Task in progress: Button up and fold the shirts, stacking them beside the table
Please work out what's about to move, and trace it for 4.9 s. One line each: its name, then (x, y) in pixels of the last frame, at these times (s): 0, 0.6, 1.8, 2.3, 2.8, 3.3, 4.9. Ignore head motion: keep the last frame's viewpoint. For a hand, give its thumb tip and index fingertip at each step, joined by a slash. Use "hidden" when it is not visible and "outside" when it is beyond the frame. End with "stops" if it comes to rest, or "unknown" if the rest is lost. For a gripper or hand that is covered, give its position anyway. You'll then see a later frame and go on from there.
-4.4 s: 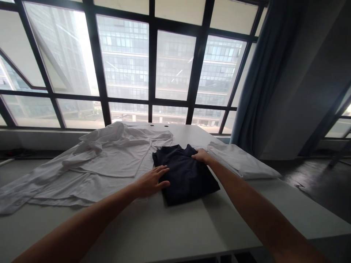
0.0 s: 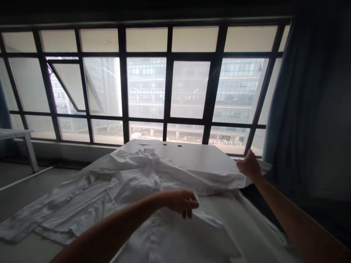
white button-up shirt: (162, 196) (157, 198) (159, 213) (158, 212) (162, 227) (161, 224) (170, 205)
left hand: (195, 203)/(193, 209) (147, 198)/(150, 198) (151, 208)/(148, 206) (148, 206)/(144, 208) (144, 242)/(140, 242) (149, 202)/(142, 207) (158, 170)/(157, 164)
right hand: (231, 161)/(235, 151) (186, 206)/(182, 198) (189, 210)/(190, 212) (192, 217)/(195, 221) (214, 251)/(220, 247) (198, 196)/(202, 200) (204, 167)/(206, 165)

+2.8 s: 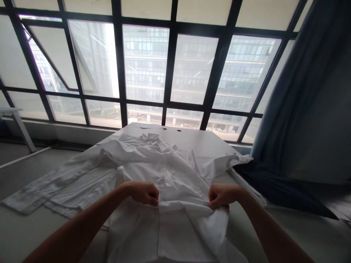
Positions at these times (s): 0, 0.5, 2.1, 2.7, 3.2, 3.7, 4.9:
white button-up shirt: (167, 196) (165, 194) (171, 179) (170, 172) (169, 179) stops
left hand: (154, 205)/(151, 205) (156, 175)/(150, 180) (160, 151)/(159, 146) (162, 139)/(160, 140) (168, 155)/(167, 156) (169, 155)/(168, 156) (173, 153)/(172, 157)
right hand: (211, 211)/(216, 208) (198, 173)/(201, 176) (203, 150)/(205, 148) (184, 139)/(183, 139) unknown

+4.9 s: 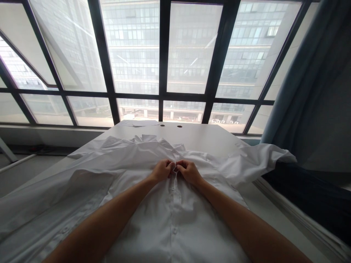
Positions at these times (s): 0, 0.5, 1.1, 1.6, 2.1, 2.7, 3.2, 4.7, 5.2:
white button-up shirt: (174, 205) (174, 206) (175, 205) (175, 206) (175, 207) (174, 224) (172, 240) (179, 212) (180, 218)
left hand: (175, 163)/(174, 168) (180, 164)/(176, 170) (178, 165)/(176, 170) (174, 166)/(176, 169) (173, 165)/(174, 167) (171, 178)/(170, 179) (172, 208)/(175, 191) (173, 180)/(171, 182) (175, 179)/(171, 184)
right hand: (176, 165)/(174, 167) (174, 168)/(174, 168) (177, 166)/(176, 169) (176, 166)/(176, 169) (177, 165)/(177, 168) (175, 178)/(175, 179) (173, 212)/(179, 196) (177, 173)/(175, 176) (177, 176)/(175, 178)

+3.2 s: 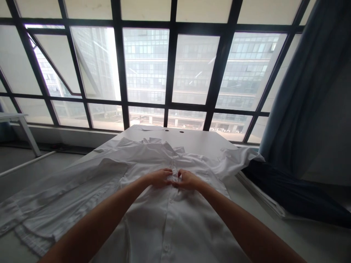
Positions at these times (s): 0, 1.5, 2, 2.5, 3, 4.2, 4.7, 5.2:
white button-up shirt: (171, 203) (177, 190) (178, 192) stops
left hand: (172, 183)/(174, 175) (173, 169)/(172, 169) (175, 167)/(172, 170) stops
right hand: (173, 185)/(177, 178) (177, 163)/(175, 166) (177, 164)/(175, 166) stops

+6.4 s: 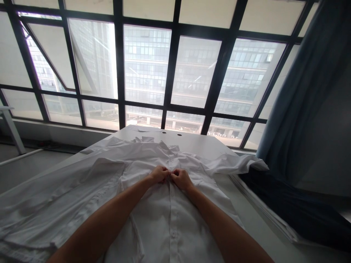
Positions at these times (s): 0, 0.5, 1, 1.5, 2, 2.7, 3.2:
white button-up shirt: (173, 205) (172, 205) (172, 206) (171, 216) (174, 217) (173, 215) (172, 215)
left hand: (174, 172)/(170, 176) (172, 172)/(170, 174) (169, 172)/(169, 172) (161, 203)/(163, 197) (117, 259)/(120, 243) (131, 211)/(130, 201) (123, 195)/(127, 191)
right hand: (171, 175)/(172, 177) (172, 174)/(173, 176) (171, 174)/(172, 176) (175, 202)/(175, 194) (213, 218)/(207, 203) (218, 206)/(214, 197) (222, 206)/(219, 204)

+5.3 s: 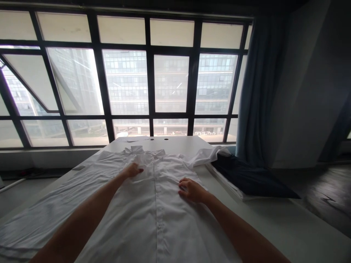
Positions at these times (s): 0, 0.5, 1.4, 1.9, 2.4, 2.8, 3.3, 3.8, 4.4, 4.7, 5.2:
white button-up shirt: (156, 199) (157, 201) (157, 202) (157, 196) (159, 187) (158, 195) (156, 200) (156, 201) (158, 193) stops
left hand: (140, 166)/(138, 169) (136, 182)/(143, 179) (133, 182)/(133, 183) (141, 161)/(145, 159) unknown

